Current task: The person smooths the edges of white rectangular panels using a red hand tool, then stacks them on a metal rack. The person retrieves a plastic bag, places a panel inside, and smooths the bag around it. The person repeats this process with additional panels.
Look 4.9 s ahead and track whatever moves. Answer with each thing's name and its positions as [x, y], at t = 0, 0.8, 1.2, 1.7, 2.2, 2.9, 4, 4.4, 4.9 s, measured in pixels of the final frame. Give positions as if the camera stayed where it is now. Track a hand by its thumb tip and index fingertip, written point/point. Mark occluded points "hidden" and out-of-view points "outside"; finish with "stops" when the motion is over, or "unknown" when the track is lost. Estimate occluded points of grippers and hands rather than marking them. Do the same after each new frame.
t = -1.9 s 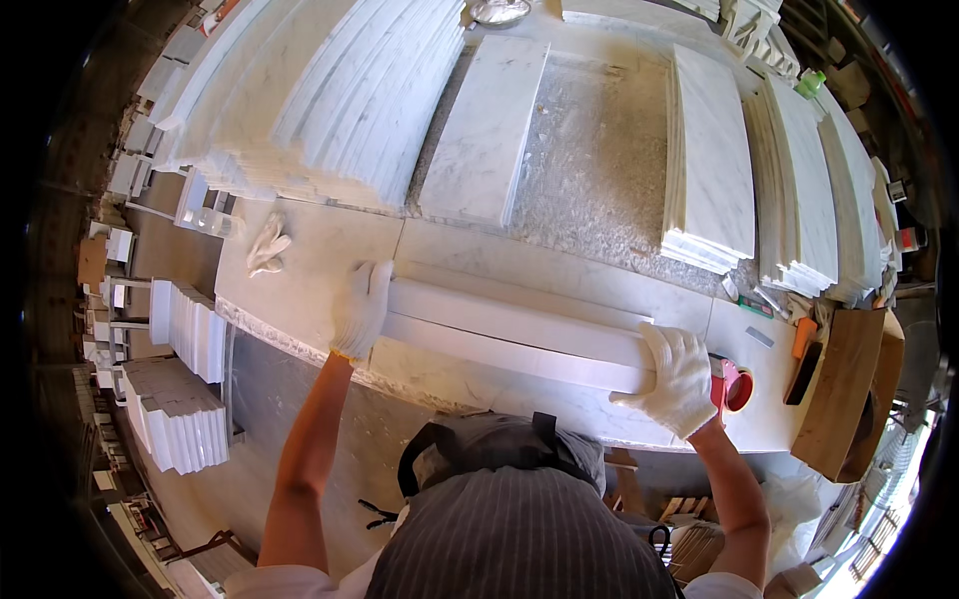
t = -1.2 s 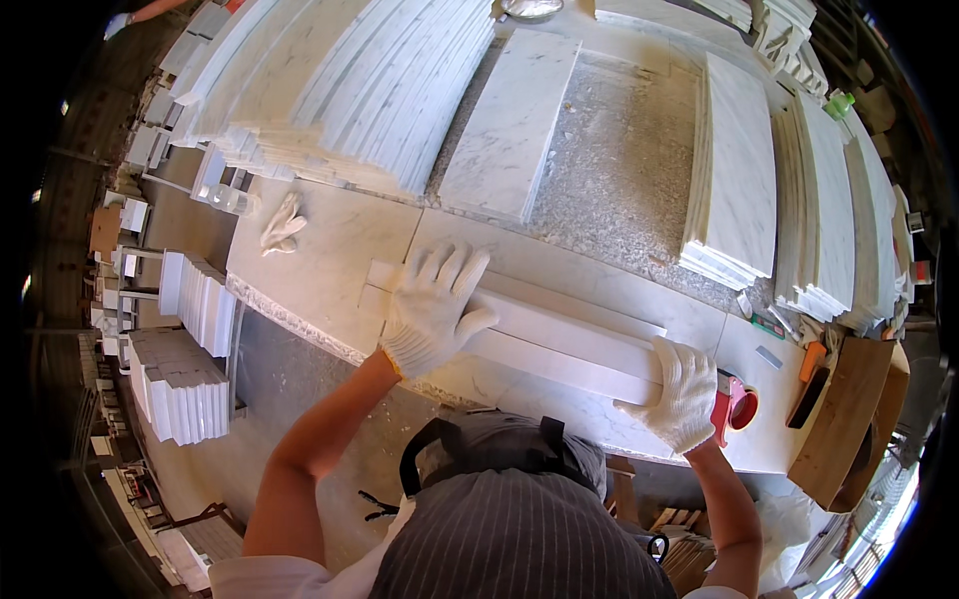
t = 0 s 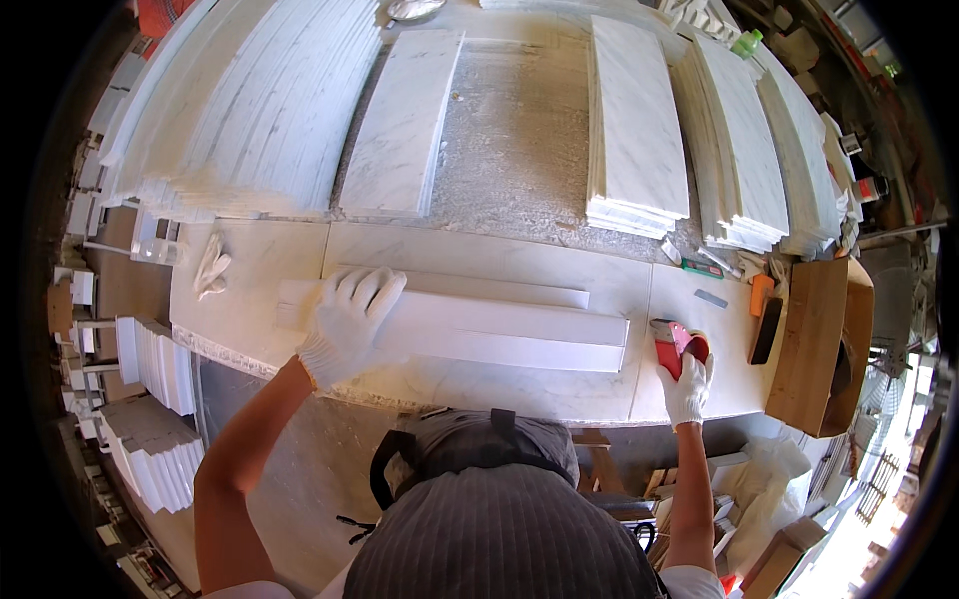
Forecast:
long white cardboard box: [454, 329] [415, 338] [375, 335] [371, 321] [371, 321] [434, 336] [387, 318] [402, 334] [436, 327]
red tape dispenser: [679, 347] [434, 322] [431, 332] [426, 341] [404, 340] [356, 322] [358, 327] [430, 337] [624, 354]
left hand: [400, 354]/[398, 277] [409, 320]/[408, 278] [393, 341]/[364, 261] [374, 317]/[390, 327] [261, 287]/[272, 294] [321, 296]/[336, 300] [318, 352]/[301, 264] [334, 344]/[320, 267] [511, 376]/[514, 303]
right hand: [664, 371]/[683, 358] [472, 373]/[467, 324] [472, 374]/[455, 341] [458, 389]/[454, 355] [450, 389]/[444, 349] [387, 358]/[411, 331] [378, 353]/[400, 324] [446, 368]/[468, 336] [643, 382]/[652, 353]

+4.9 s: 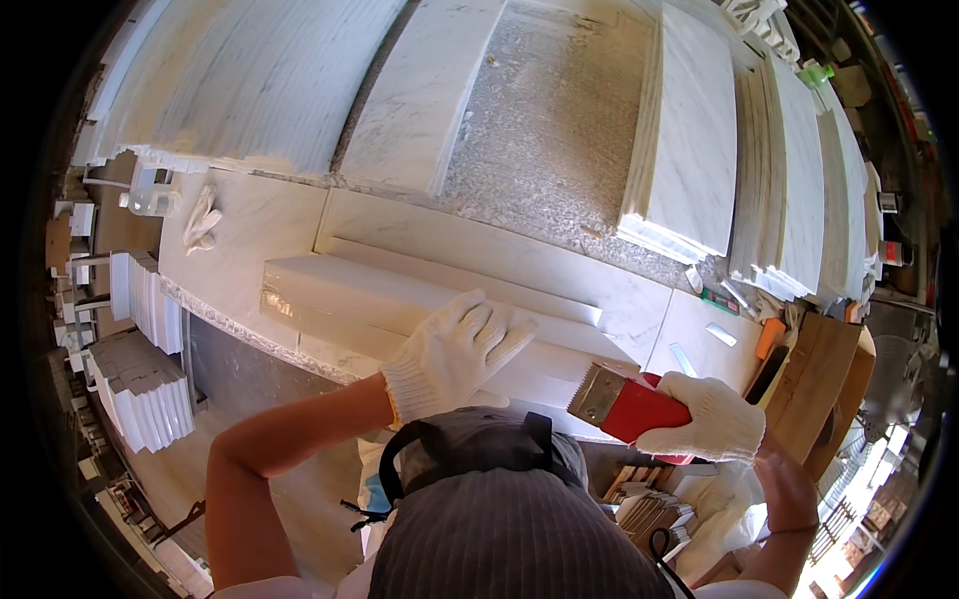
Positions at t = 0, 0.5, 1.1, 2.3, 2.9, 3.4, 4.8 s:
long white cardboard box: [435, 325] [451, 333] [458, 334] [472, 338] [463, 330] [444, 325] [444, 354]
red tape dispenser: [629, 407] [677, 414] [655, 395] stops
left hand: [506, 399]/[524, 326] [585, 419]/[615, 356] [608, 404]/[619, 394] [607, 400]/[604, 386] [531, 331]/[545, 278] [278, 280]/[282, 266] [342, 282]/[349, 300]
right hand: [641, 444]/[657, 404] [687, 446]/[696, 421] [660, 407]/[667, 396] [629, 403]/[635, 387] [629, 387]/[646, 355] [586, 366]/[604, 336] [580, 362]/[575, 367]

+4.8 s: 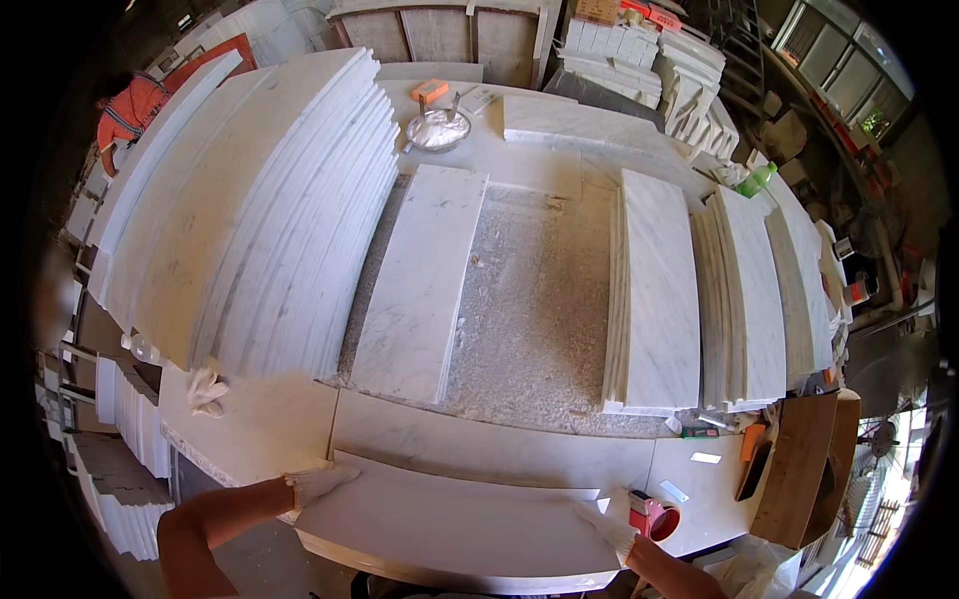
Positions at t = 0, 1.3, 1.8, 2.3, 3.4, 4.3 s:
long white cardboard box: [457, 524] [444, 503] [445, 519] [443, 527] [453, 532] [442, 533]
left hand: [358, 472]/[365, 486] [259, 468]/[256, 469] [305, 508]/[285, 472] [312, 502]/[296, 467] [390, 499]/[382, 473] [307, 456]/[300, 444]
right hand: [581, 513]/[577, 516] [602, 548]/[608, 530] [611, 523]/[617, 498] [595, 525]/[596, 513] [420, 546]/[443, 497] [550, 565]/[570, 527]

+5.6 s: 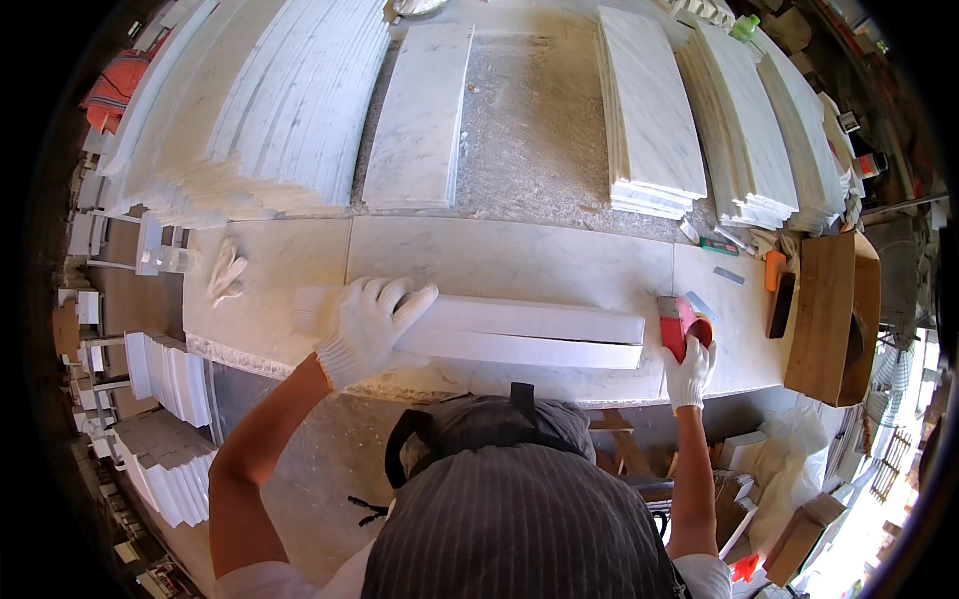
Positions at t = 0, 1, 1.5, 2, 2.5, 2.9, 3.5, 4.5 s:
long white cardboard box: [472, 331] [438, 339] [433, 326] [433, 326] [433, 326] [433, 326] [423, 331] [417, 326]
red tape dispenser: [683, 328] [483, 331] [478, 350] [476, 354] [407, 334] stops
left hand: [419, 358]/[425, 289] [414, 326]/[427, 285] [413, 331]/[437, 325] [402, 320]/[417, 330] [260, 299]/[270, 307] [304, 300]/[314, 308] [330, 305]/[328, 281] [351, 346]/[339, 281]
right hand: [668, 353]/[687, 339] [487, 379]/[481, 340] [489, 396]/[471, 357] [494, 398]/[488, 361] [420, 367]/[440, 336] [409, 356]/[430, 323] stops

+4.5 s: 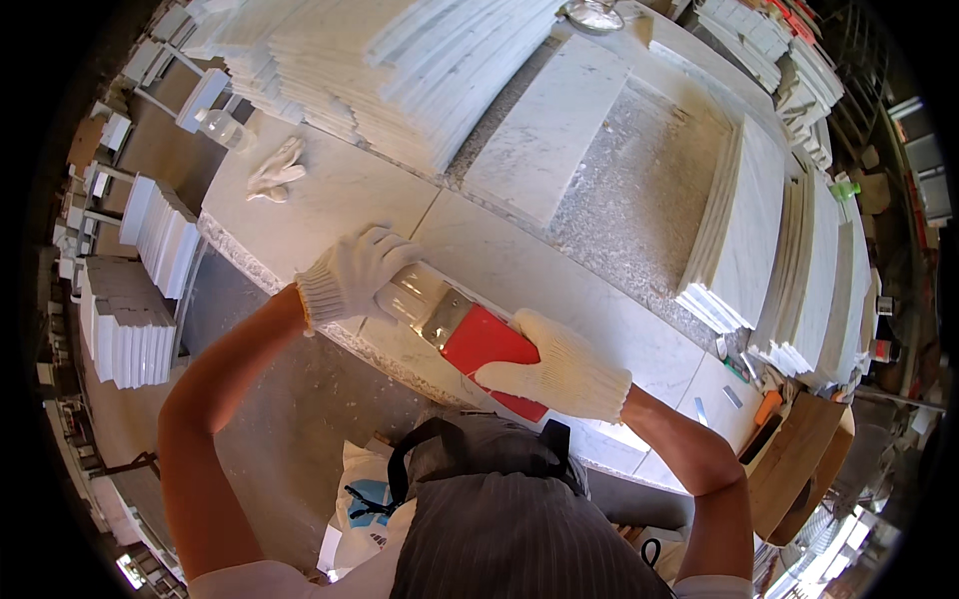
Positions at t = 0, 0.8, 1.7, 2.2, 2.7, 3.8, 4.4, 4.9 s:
long white cardboard box: [487, 341] [522, 363] [571, 383] [558, 383] [571, 381] [502, 364] [482, 375] [460, 366]
red tape dispenser: [482, 347] [684, 461] [666, 424] [681, 417] [678, 425] [678, 425] [678, 425] hidden
left hand: [393, 320]/[415, 252] [609, 442]/[637, 385] [641, 440]/[634, 434] [653, 450]/[659, 424] [433, 233]/[424, 193] [390, 253]/[407, 258] [343, 286]/[375, 282] [412, 260]/[418, 273]
right hand: [490, 381]/[510, 352] [692, 487]/[694, 462] [639, 436]/[643, 430] [662, 427]/[677, 426] [643, 395]/[642, 372] [667, 425]/[653, 405] [652, 447]/[634, 422] [637, 324]/[622, 320]

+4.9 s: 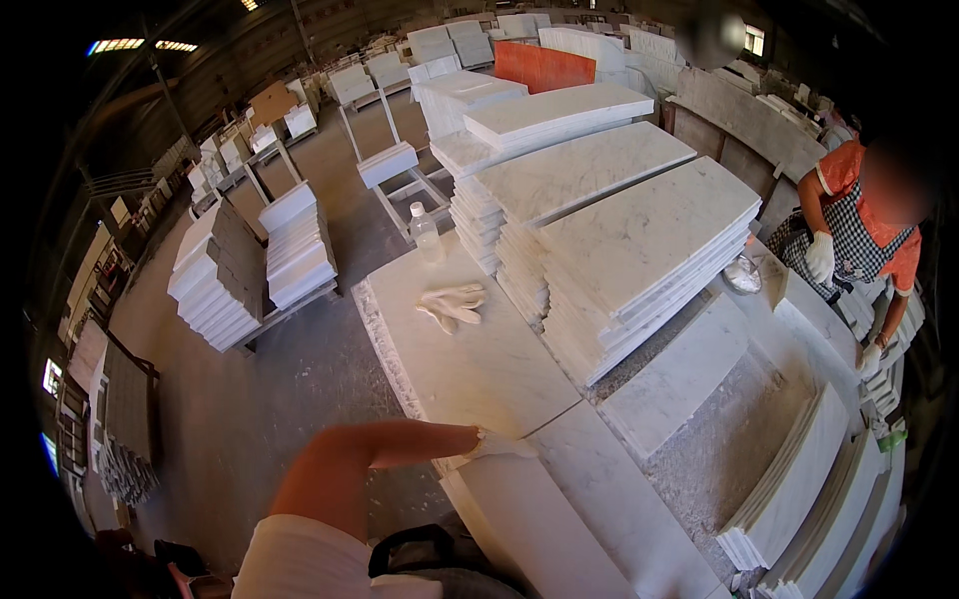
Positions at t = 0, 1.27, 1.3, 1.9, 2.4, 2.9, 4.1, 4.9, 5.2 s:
long white cardboard box: [532, 532] [368, 447] [357, 440] [287, 341] [288, 277] [290, 221] [345, 143] [353, 121] [368, 120]
left hand: [535, 440]/[529, 449] [308, 407]/[317, 422] [299, 404]/[308, 419] [237, 351]/[248, 363] [244, 290]/[253, 298] [262, 214]/[268, 221] [320, 144]/[323, 149] [327, 124]/[332, 129] [338, 125]/[343, 130]
right hand: [683, 544]/[670, 539] [459, 425]/[466, 431] [448, 420]/[456, 426] [342, 287]/[350, 298] [341, 235]/[347, 245] [339, 202]/[345, 213] [383, 128]/[387, 136] [388, 106]/[391, 112] [402, 108]/[404, 114]

